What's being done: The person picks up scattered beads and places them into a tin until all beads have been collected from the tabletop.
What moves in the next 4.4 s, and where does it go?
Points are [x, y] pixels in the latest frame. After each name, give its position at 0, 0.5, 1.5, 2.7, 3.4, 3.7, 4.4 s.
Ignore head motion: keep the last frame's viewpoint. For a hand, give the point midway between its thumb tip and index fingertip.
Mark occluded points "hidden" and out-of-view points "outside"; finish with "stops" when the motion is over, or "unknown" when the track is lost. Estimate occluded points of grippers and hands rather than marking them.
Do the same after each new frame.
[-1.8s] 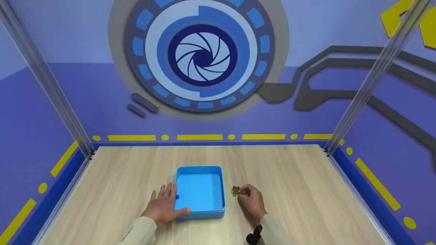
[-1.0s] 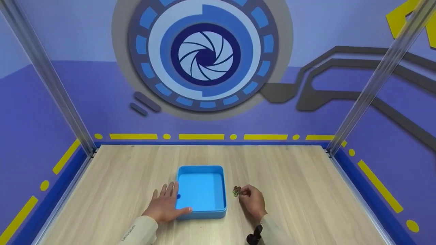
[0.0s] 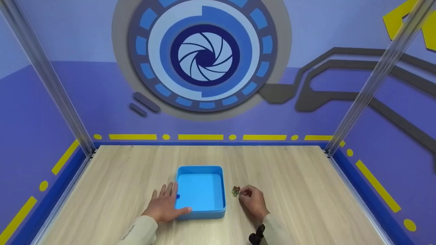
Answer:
dark red bead: [240, 194] [241, 193] [239, 190] [237, 188] [234, 186] [232, 185] [231, 184]
right hand: [243, 197] [244, 195] [242, 192] [239, 190] [236, 188] stops

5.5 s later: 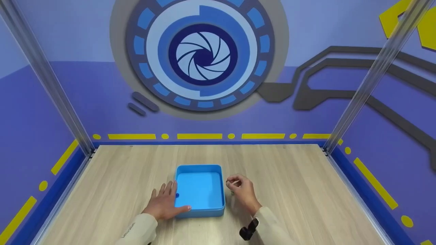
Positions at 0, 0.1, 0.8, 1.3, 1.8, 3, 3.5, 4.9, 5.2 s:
dark red bead: [228, 182] [227, 182] [226, 181] [224, 181] [222, 181] [218, 181] [216, 181] [209, 184] [208, 184]
right hand: [230, 184] [230, 183] [228, 183] [227, 183] [225, 182] [221, 183] [219, 183] [212, 186] [211, 187]

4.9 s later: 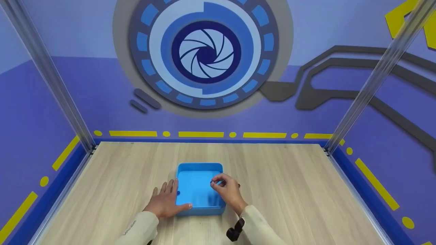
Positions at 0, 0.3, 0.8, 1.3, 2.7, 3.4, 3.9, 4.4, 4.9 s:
dark red bead: [212, 182] [210, 182] [209, 184] [207, 184] [202, 185] [186, 202] [186, 202] [186, 202] hidden

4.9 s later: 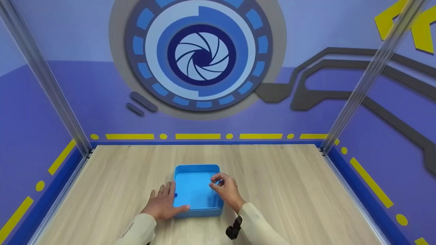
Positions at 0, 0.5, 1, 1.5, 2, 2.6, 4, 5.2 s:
right hand: [213, 184] [216, 183] [218, 183] [220, 184] [223, 184] [226, 185] [234, 187] [237, 189]

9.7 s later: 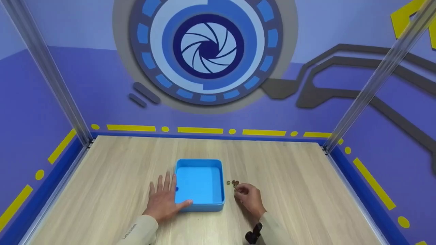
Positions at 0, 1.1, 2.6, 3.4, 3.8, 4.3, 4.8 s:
pale green bead: [236, 191] [235, 189] [231, 186] [227, 182] [225, 181] [223, 181] [221, 180]
right hand: [238, 193] [237, 192] [233, 186] [228, 183] [227, 182] [225, 182] [222, 182]

